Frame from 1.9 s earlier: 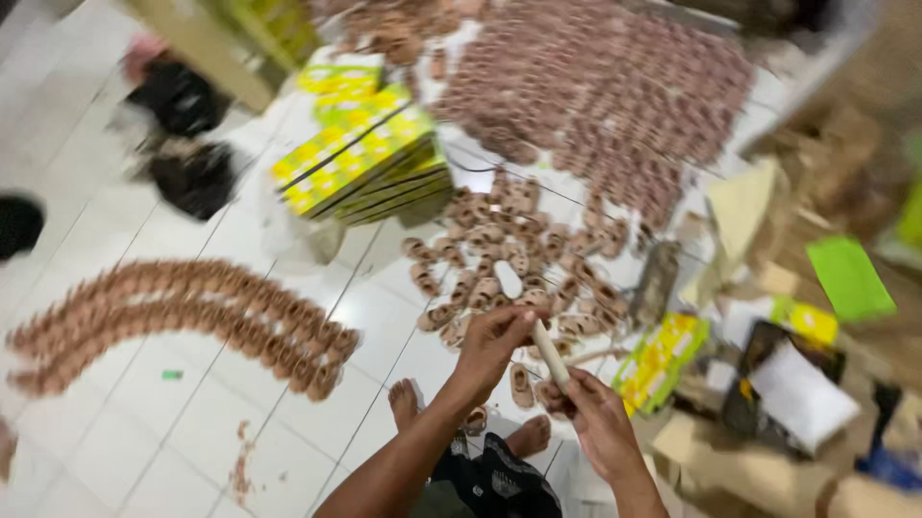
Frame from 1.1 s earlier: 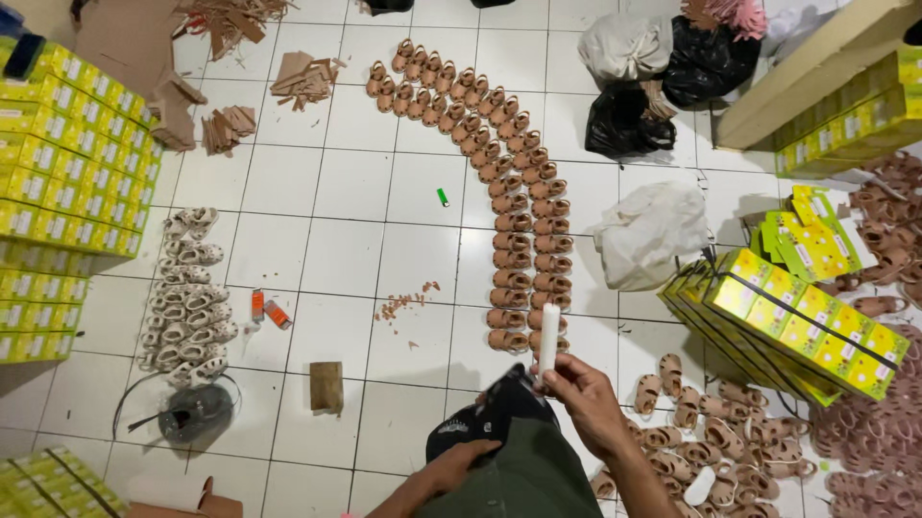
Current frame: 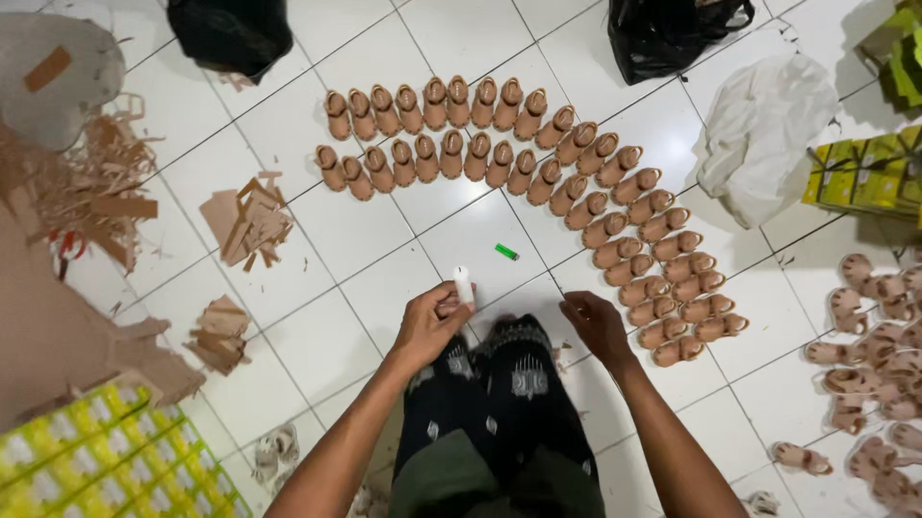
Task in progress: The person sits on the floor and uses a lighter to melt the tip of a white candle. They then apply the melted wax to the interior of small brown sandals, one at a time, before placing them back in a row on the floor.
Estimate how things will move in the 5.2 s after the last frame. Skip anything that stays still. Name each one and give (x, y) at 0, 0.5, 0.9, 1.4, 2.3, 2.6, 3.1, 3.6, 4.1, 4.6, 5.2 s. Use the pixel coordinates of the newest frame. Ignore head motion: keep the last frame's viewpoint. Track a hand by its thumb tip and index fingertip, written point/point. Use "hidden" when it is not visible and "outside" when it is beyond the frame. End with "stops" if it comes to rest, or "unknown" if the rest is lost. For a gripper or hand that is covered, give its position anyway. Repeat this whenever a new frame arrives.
white candle: (464, 288) (494, 227) (516, 246) (450, 281) (496, 234) (504, 235) (508, 240) stops
green lighter: (507, 252) (507, 259) (520, 272) (456, 327) (537, 247) (526, 266) (524, 268) stops
left hand: (472, 312)/(475, 294) (497, 239)/(497, 228) (517, 253)/(522, 242) (458, 281)/(460, 269) (502, 229)/(506, 224) (504, 235)/(509, 231) (507, 240)/(511, 237) stops
right hand: (562, 303)/(567, 294) (503, 258)/(512, 241) (503, 289)/(513, 283) (449, 350)/(457, 347) (526, 257)/(531, 242) (529, 259)/(528, 252) (528, 265)/(527, 258) stops

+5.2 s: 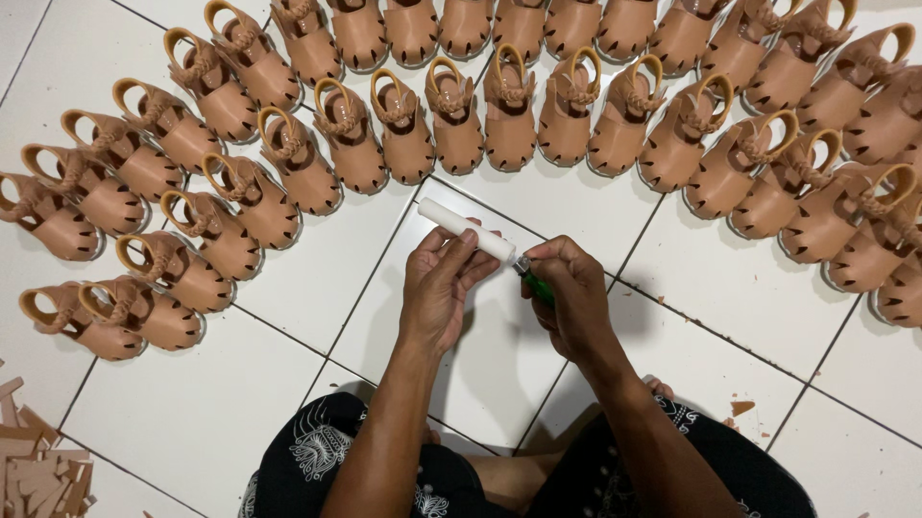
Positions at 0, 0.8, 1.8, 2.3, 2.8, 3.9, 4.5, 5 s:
white candle: (467, 230) (468, 230) (496, 232) stops
green lighter: (533, 281) (532, 282) (594, 248) (571, 253) (544, 260) (530, 255) (511, 307) (487, 282)
left hand: (468, 234)/(477, 223) (472, 235)/(479, 224) (500, 240)/(490, 218) (501, 237)/(489, 219) (485, 253)/(472, 210) (478, 277)/(475, 243) (499, 283)/(519, 275) (473, 245)/(508, 276)
right hand: (539, 263)/(531, 259) (538, 264)/(530, 261) (606, 239)/(605, 218) (581, 236)/(569, 219) (546, 245)/(535, 230) (540, 235)/(532, 231) (495, 309)/(508, 281) (584, 283)/(596, 258)

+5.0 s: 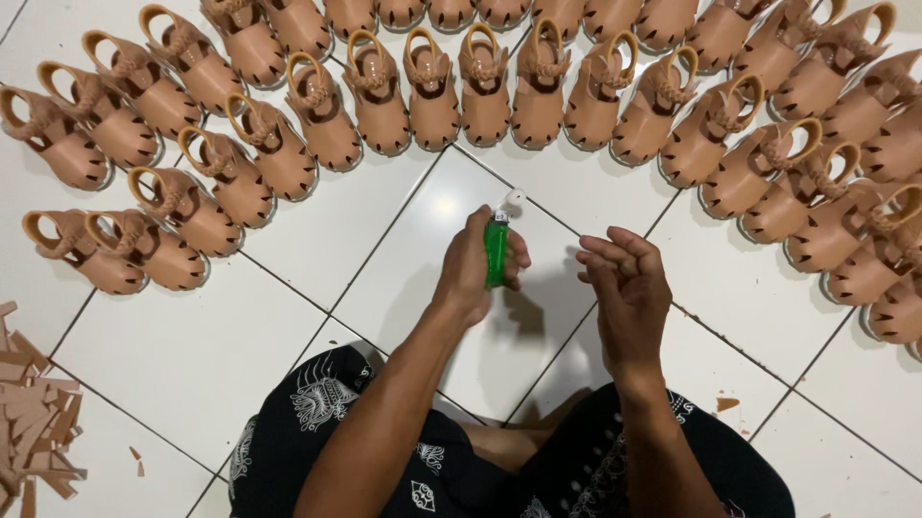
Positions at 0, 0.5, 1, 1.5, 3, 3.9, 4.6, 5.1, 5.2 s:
green lighter: (496, 249) (506, 238) (504, 234) (504, 233) (515, 264) (505, 228) (510, 230) (504, 234) (501, 238)
left hand: (487, 210)/(517, 246) (499, 203)/(507, 251) (495, 209)/(506, 250) (495, 210)/(508, 249) (526, 262)/(524, 276) (494, 203)/(502, 251) (499, 207)/(510, 253) (488, 211)/(504, 255) (485, 217)/(500, 262)
right hand: (594, 258)/(608, 236) (588, 251)/(593, 233) (589, 251)/(591, 233) (585, 254)/(585, 237) (517, 289)/(525, 266) (541, 270)/(555, 243) (536, 278)/(551, 247) (539, 275)/(552, 247) (542, 273)/(555, 247)

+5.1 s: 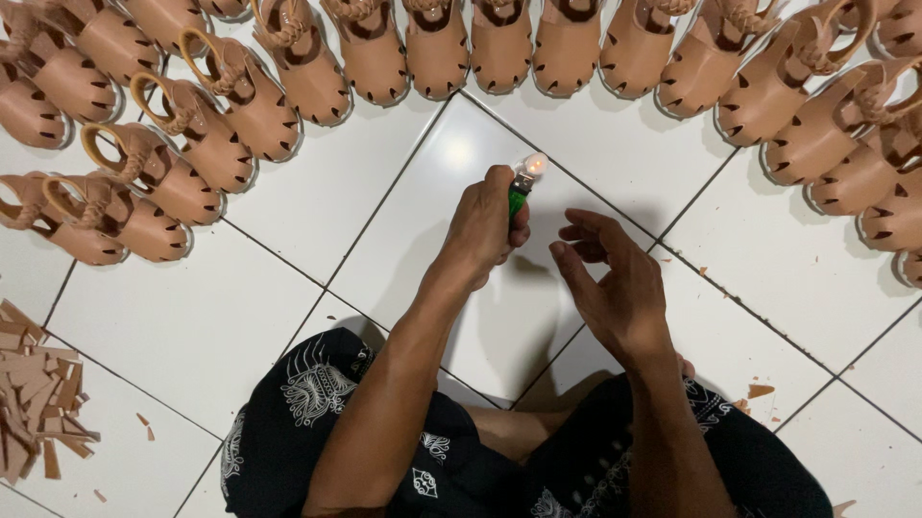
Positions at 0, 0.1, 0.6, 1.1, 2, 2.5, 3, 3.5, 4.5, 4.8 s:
green lighter: (517, 200) (515, 203) (547, 244) (543, 270) stops
left hand: (500, 169)/(517, 222) (496, 175)/(513, 228) (559, 242)/(534, 254) (510, 365)/(494, 326) (257, 369)/(318, 358) (159, 479)/(181, 421) (456, 306)/(466, 257) (419, 291)/(430, 238) (451, 263)/(428, 211) (446, 264)/(430, 217)
right hand: (557, 248)/(574, 213) (562, 245)/(578, 214) (579, 235)/(587, 217) (537, 300)/(543, 269) (477, 298)/(479, 268) (565, 333)/(566, 298) (650, 303)/(652, 276) (606, 312)/(624, 278) outside outside

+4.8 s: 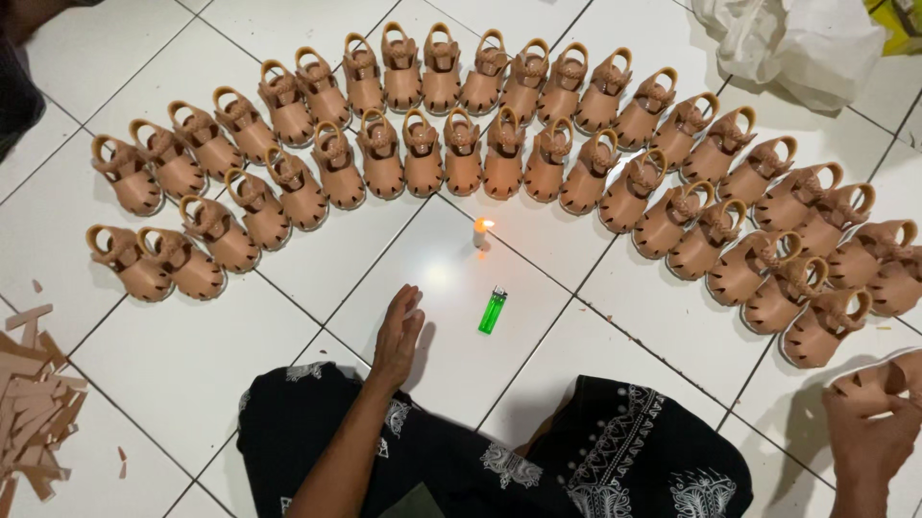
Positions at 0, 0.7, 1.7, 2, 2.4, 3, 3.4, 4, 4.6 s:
small brown sandal with white sole: (879, 386) (483, 346) (539, 339) (535, 347) (577, 320) (572, 238) (535, 219) (529, 215) (519, 218)
left hand: (423, 307)/(413, 283) (432, 297)/(474, 289) (496, 341)/(499, 315) (512, 344)/(518, 328) (441, 292)/(460, 264) (463, 212)/(467, 184) (460, 215)/(471, 184) (457, 222)/(469, 190) (457, 228)/(468, 194)
right hand: (820, 375)/(865, 378) (484, 403)/(509, 344) (575, 353)/(574, 303) (578, 359)/(572, 313) (620, 332)/(613, 292) (601, 242)/(602, 214) (561, 219)/(564, 190) (552, 211)/(557, 186) (536, 210)/(545, 186)

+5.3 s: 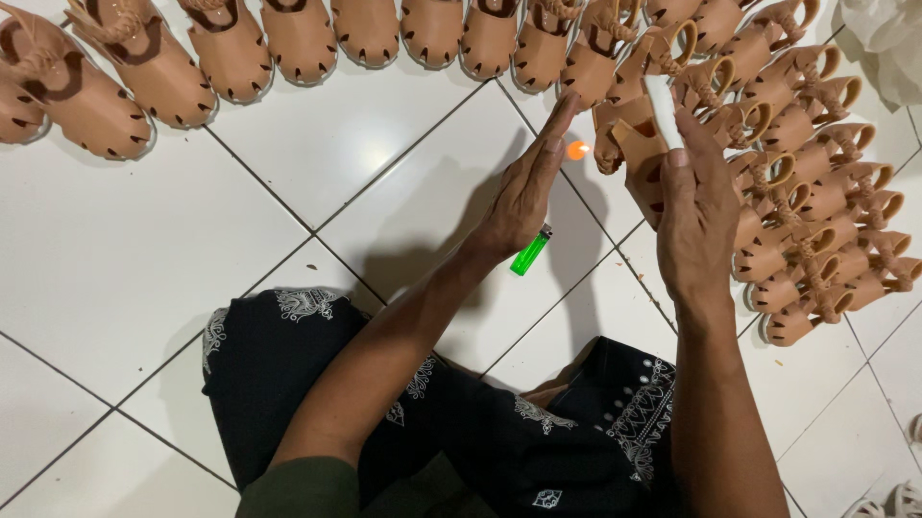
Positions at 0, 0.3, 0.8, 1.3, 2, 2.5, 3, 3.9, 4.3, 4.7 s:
small brown sandal with white sole: (640, 151) (642, 162) (637, 155) (634, 150) (637, 154) (636, 152) (659, 133) (648, 136) stops
right hand: (679, 152)/(680, 115) (681, 166)/(682, 127) (674, 160)/(673, 123) (666, 159)/(672, 123) (672, 164)/(675, 131) (670, 161)/(670, 129) (616, 184)/(700, 117) (620, 184)/(684, 127) (622, 185)/(686, 131) (623, 188)/(685, 135)

